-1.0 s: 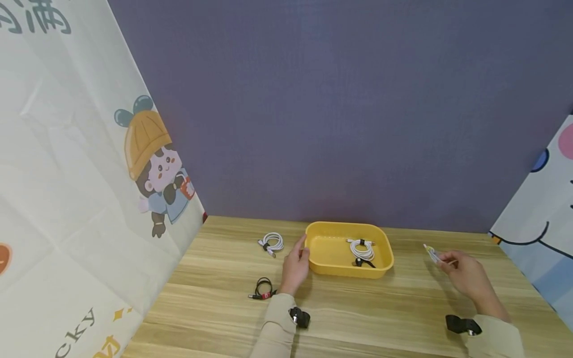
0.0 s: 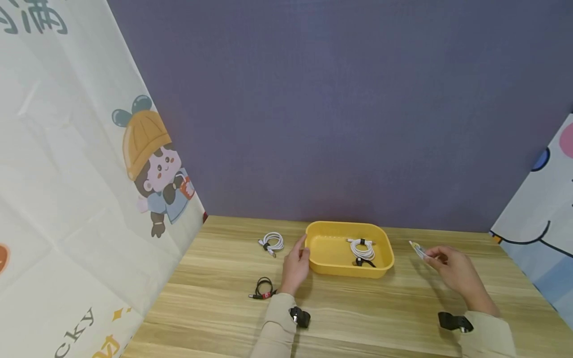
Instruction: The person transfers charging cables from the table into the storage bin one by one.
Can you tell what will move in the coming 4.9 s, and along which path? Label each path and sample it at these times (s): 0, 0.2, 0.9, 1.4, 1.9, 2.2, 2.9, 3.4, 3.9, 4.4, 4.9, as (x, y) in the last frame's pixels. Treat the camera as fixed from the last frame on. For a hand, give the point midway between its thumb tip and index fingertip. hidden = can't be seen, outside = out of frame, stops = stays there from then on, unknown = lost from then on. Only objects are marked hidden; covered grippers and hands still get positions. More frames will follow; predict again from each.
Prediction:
small gray-white cable with yellow tie: (419, 251) (416, 250) (408, 246) (398, 245) (391, 243) (387, 243) (382, 245) (372, 248) (362, 252) (348, 258) (340, 260)
right hand: (431, 260) (428, 259) (419, 256) (410, 255) (402, 252) (400, 251) (392, 253) (384, 256) (374, 260) (357, 265) (348, 265)

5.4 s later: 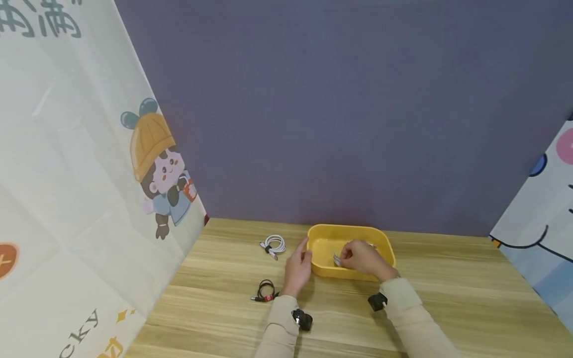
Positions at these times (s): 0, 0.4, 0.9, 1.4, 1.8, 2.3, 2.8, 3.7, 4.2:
right hand: (345, 265) (343, 268) (346, 269) (348, 269) (347, 270) (352, 266) (381, 249) (397, 255) (398, 254)

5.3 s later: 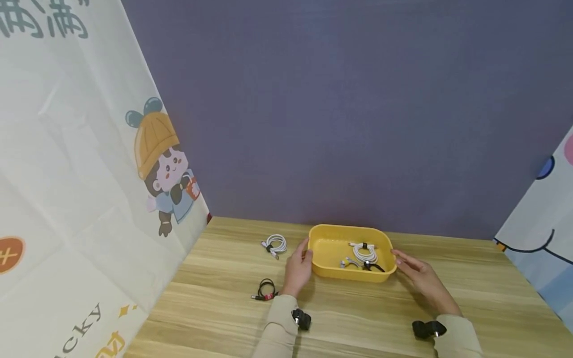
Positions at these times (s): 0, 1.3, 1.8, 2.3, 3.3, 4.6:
black cable with red tie: (266, 290) (266, 290) (268, 291) (268, 291) (273, 289) (290, 275)
left hand: (311, 245) (267, 277) (265, 284) (267, 287) (269, 286) (286, 273)

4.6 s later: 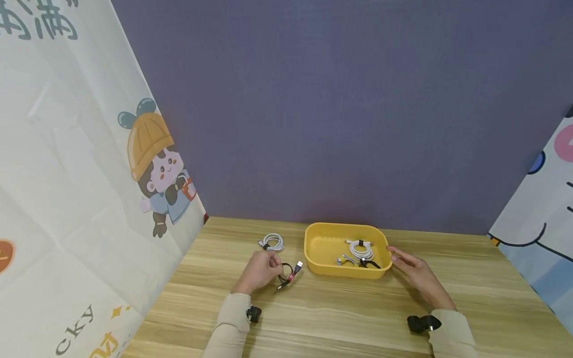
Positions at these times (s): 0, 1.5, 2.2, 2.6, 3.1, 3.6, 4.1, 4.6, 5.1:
black cable with red tie: (286, 273) (286, 269) (292, 266) (296, 266) (300, 265) (306, 266) (307, 261) (310, 255) (311, 248)
left hand: (282, 272) (281, 269) (287, 268) (291, 268) (295, 266) (303, 266) (303, 261) (306, 255) (306, 247)

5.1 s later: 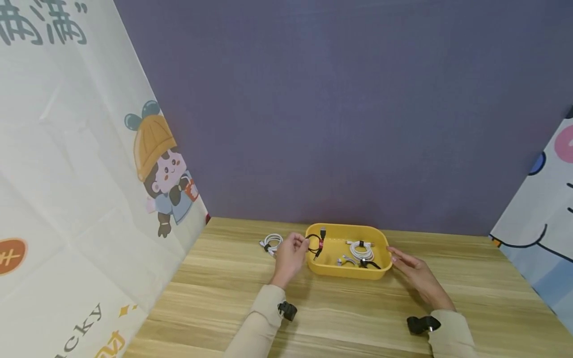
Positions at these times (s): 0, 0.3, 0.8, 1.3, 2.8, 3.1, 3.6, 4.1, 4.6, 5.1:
black cable with red tie: (315, 245) (318, 241) (320, 243) (320, 251) (332, 256) (332, 256) (331, 257) stops
left hand: (310, 244) (313, 241) (316, 240) (317, 245) (327, 253) (324, 251) (322, 252) (322, 252) (322, 250) (323, 244)

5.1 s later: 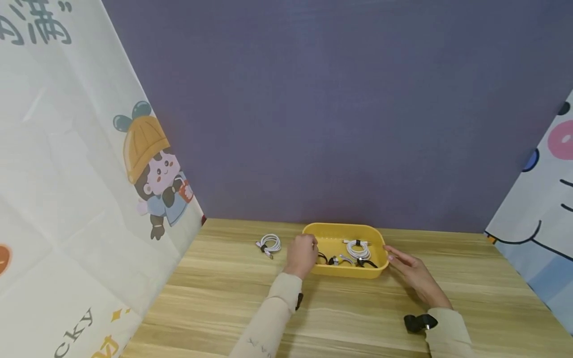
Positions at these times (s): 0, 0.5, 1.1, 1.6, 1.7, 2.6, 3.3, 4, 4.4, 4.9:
left hand: (318, 247) (316, 245) (314, 246) (303, 242) (300, 241) (279, 246) (271, 251) (279, 253) stops

